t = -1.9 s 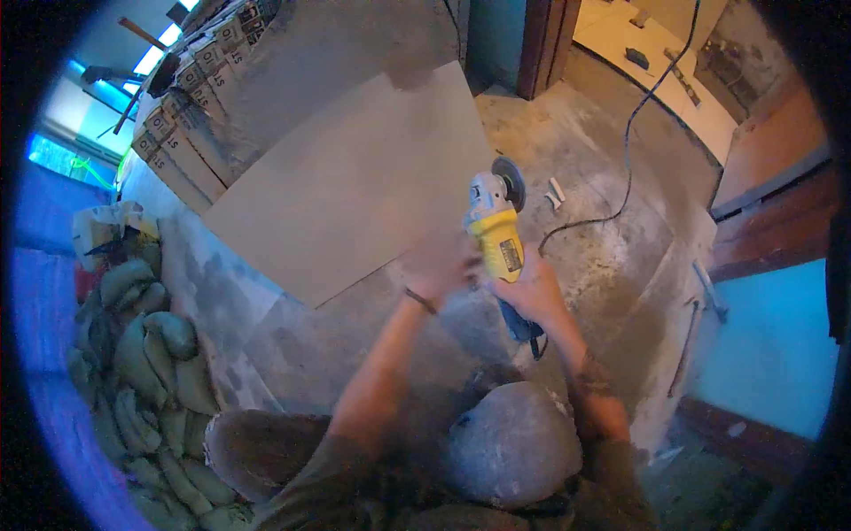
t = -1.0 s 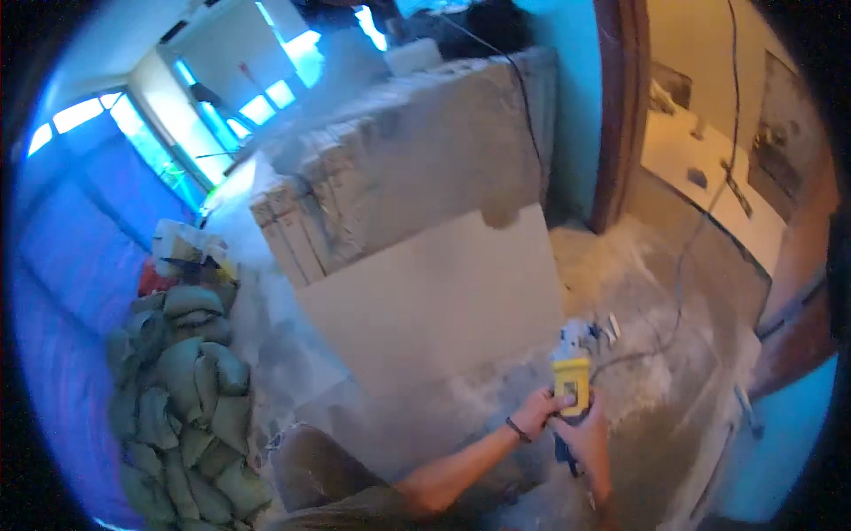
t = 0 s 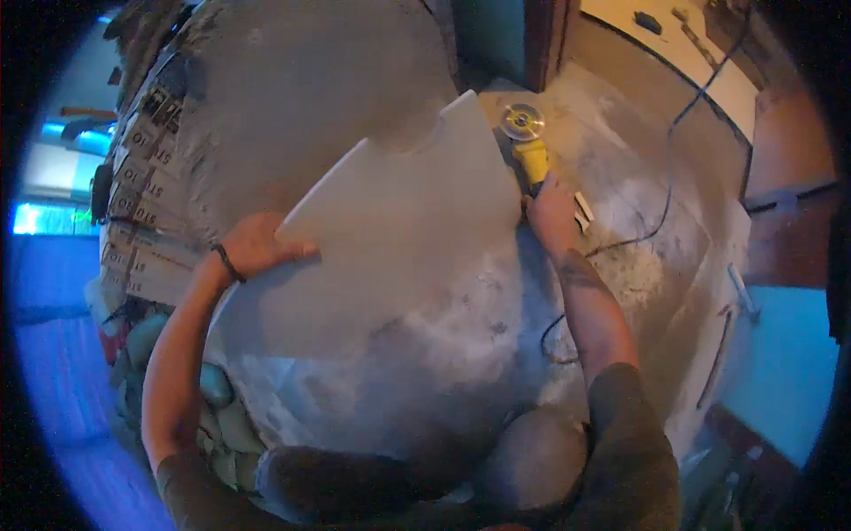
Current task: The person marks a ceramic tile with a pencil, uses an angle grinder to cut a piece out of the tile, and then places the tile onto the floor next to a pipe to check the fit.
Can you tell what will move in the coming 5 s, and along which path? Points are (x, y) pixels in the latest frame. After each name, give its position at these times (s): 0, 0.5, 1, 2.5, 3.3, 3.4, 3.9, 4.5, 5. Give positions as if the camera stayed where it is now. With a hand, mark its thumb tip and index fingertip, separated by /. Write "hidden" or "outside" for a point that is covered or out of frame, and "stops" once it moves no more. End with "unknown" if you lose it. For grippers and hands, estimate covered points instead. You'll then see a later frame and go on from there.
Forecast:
yellow angle grinder: (531, 154) (548, 146) stops
large notched ceramic tile: (386, 232) (405, 301) (690, 274) (653, 77) (626, 87) (626, 89) (625, 91) (626, 92) (623, 98)
left hand: (315, 252)/(295, 244) (331, 362)/(310, 348) unknown
right hand: (530, 199)/(553, 174) (588, 385)/(599, 357) (673, 367)/(613, 388) (698, 23)/(708, 39) (661, 37)/(671, 52) (661, 38)/(670, 53) (662, 46)/(670, 60) (664, 46)/(672, 60) (663, 53)/(669, 59)

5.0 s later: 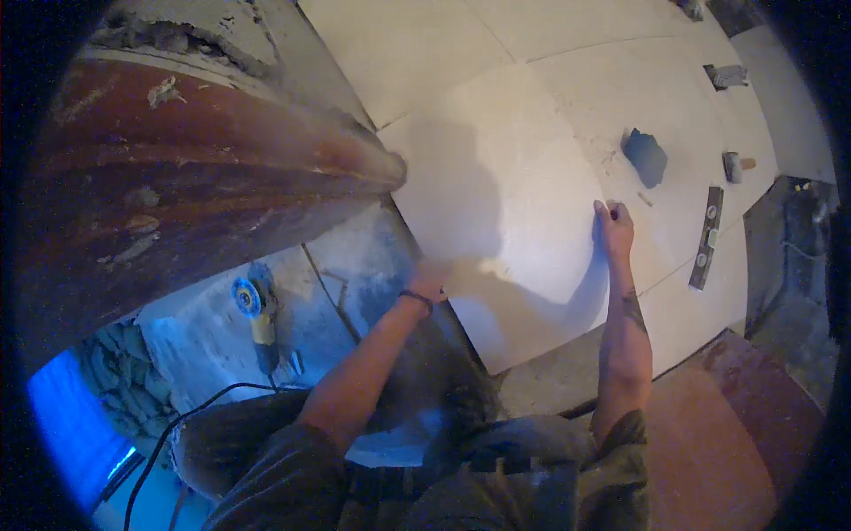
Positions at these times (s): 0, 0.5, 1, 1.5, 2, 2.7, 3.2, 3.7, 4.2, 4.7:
large notched ceramic tile: (503, 210) (492, 206) (501, 211) (489, 206) (493, 208) (503, 227) (496, 230) (515, 239) (490, 209) (496, 209)
left hand: (443, 287)/(453, 265) (441, 289)/(441, 261) (452, 284)/(446, 266) (443, 277)/(438, 259) (443, 290)/(450, 260) (420, 253)/(427, 248) (407, 235)/(410, 240) (434, 283)/(436, 253) (449, 280)/(439, 256) (446, 271)/(444, 268)
right hand: (598, 203)/(606, 210) (590, 200)/(603, 205) (597, 206)/(610, 209) (589, 203)/(603, 203) (591, 205)/(604, 203) (580, 306)/(595, 307) (579, 292)/(577, 293) (590, 316)/(590, 318) (592, 227)/(603, 218) (596, 227)/(609, 216)

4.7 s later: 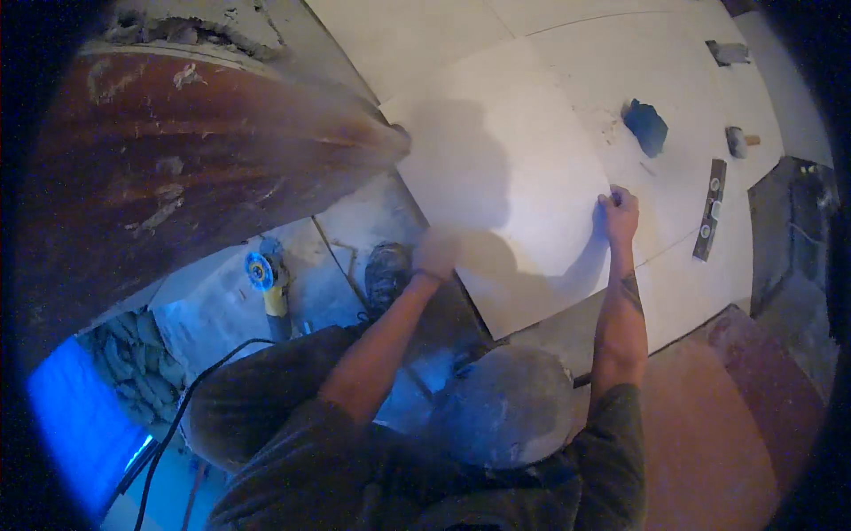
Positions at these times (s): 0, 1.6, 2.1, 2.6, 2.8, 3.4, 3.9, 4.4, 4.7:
large notched ceramic tile: (503, 179) (501, 181) (507, 183) (510, 187) (486, 174) (508, 175) (500, 164) stops
short pencil: (648, 169) (648, 169) (648, 169) (648, 169) (648, 169) (648, 169) (648, 167) (451, 107) (394, 98)
left hand: (455, 240)/(453, 237) (441, 247)/(438, 240) (452, 247)/(447, 236) (443, 240)/(441, 232) (430, 240)/(431, 233) (450, 245)/(450, 242) (440, 246)/(444, 242) (449, 247)/(453, 245) (448, 243)/(452, 241)
right hand: (602, 197)/(614, 187) (598, 197)/(612, 188) (602, 201)/(617, 193) (602, 197)/(614, 189) (600, 193)/(609, 186) (612, 202)/(619, 198) (650, 179)/(655, 174) (476, 115)/(478, 110) (401, 104)/(407, 102)

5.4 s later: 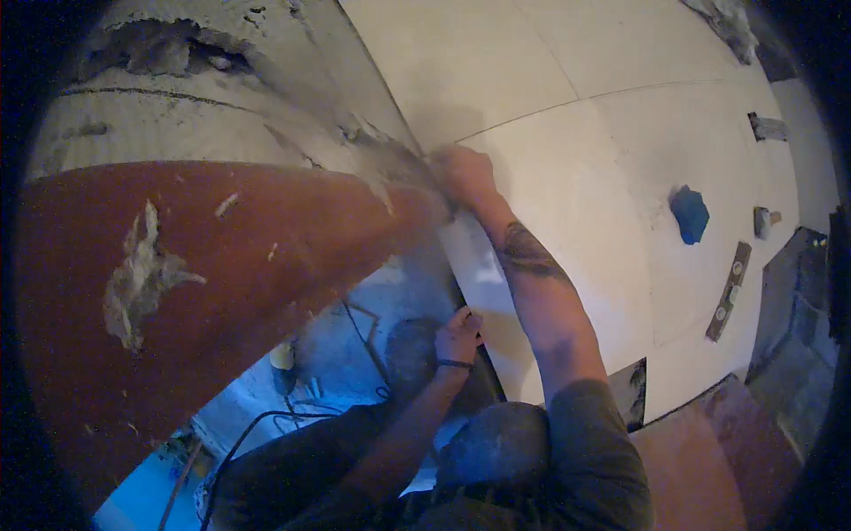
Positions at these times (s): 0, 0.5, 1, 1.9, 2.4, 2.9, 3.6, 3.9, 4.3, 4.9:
large notched ceramic tile: (556, 239) (556, 239) (556, 239) (568, 273) (554, 275) (565, 275) (568, 279) (559, 295) (560, 244) (560, 244)
short pencil: (482, 160) (516, 166) (678, 273) (707, 323) (707, 323) (707, 323) (707, 323) (707, 323) (682, 289) (470, 186)
left hand: (476, 320)/(471, 307) (476, 316)/(478, 311) (460, 310)/(467, 306) (459, 291)/(462, 296) (440, 292)/(452, 283) (471, 315)/(472, 304) (472, 304)/(479, 305) (455, 292)/(464, 291) (456, 292)/(464, 288) (481, 300)/(478, 300)
right hand: (437, 163)/(443, 161) (518, 170)/(521, 165) (665, 262)/(674, 259) (620, 347)/(619, 351) (617, 343)/(605, 339) (626, 351)/(612, 348) (625, 348)/(610, 348) (629, 340)/(633, 346) (656, 249)/(667, 239) (465, 170)/(467, 165)

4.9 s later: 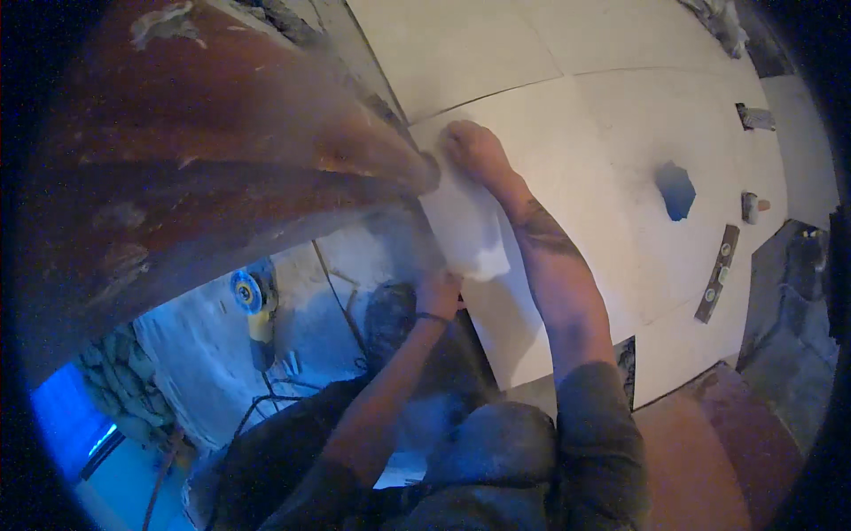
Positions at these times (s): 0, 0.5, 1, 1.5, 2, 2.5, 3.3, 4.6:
large notched ceramic tile: (539, 206) (539, 206) (539, 206) (539, 206) (539, 206) (539, 206) (599, 303) (141, 505)
short pencil: (445, 138) hidden hidden hidden hidden (696, 253) hidden hidden
left hand: (460, 276)/(458, 277) (459, 278)/(456, 272) (461, 280)/(458, 276) (460, 279)/(459, 278) (461, 281)/(459, 277) (468, 283)/(466, 275) (563, 294)/(532, 281) (129, 507)/(126, 501)
right hand: (444, 141)/(446, 136) (430, 144)/(430, 142) (427, 145)/(430, 145) (424, 139)/(428, 137) (416, 126)/(424, 124) (662, 237)/(674, 232) (598, 397)/(582, 387) outside

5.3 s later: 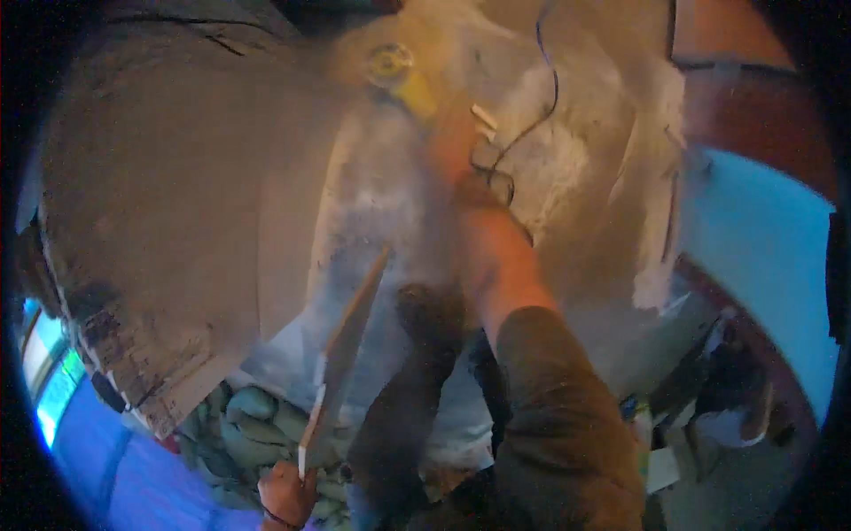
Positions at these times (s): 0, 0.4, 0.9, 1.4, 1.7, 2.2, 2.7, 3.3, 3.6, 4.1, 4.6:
yellow angle grinder: (414, 92) (561, 171) (573, 292) (579, 286) (586, 242) (588, 234) (595, 231) (604, 228) (599, 245) (602, 252) (606, 260)
large notched ceramic tile: (340, 352) (343, 339) (413, 325) (441, 276) (459, 301) (427, 313) (436, 312) (447, 218) (447, 197) (417, 316) (438, 256)
left hand: (310, 482)/(300, 484) (306, 458)/(297, 454) (336, 387)/(324, 381) (371, 320)/(353, 296) (378, 343)/(364, 325) (385, 337)/(380, 320) (393, 346)/(396, 328) (398, 205)/(375, 178) (434, 121)/(401, 104) (447, 263)/(421, 219) (236, 226)/(236, 205)
right hand: (418, 130)/(426, 112) (555, 206)/(572, 198) (549, 312)/(569, 308) (549, 298)/(570, 289) (562, 259)/(584, 255) (570, 254)/(591, 248) (478, 148)/(462, 134) (552, 174)/(553, 159) (587, 261)/(606, 254) (562, 245)/(574, 223) (591, 287)/(587, 266)

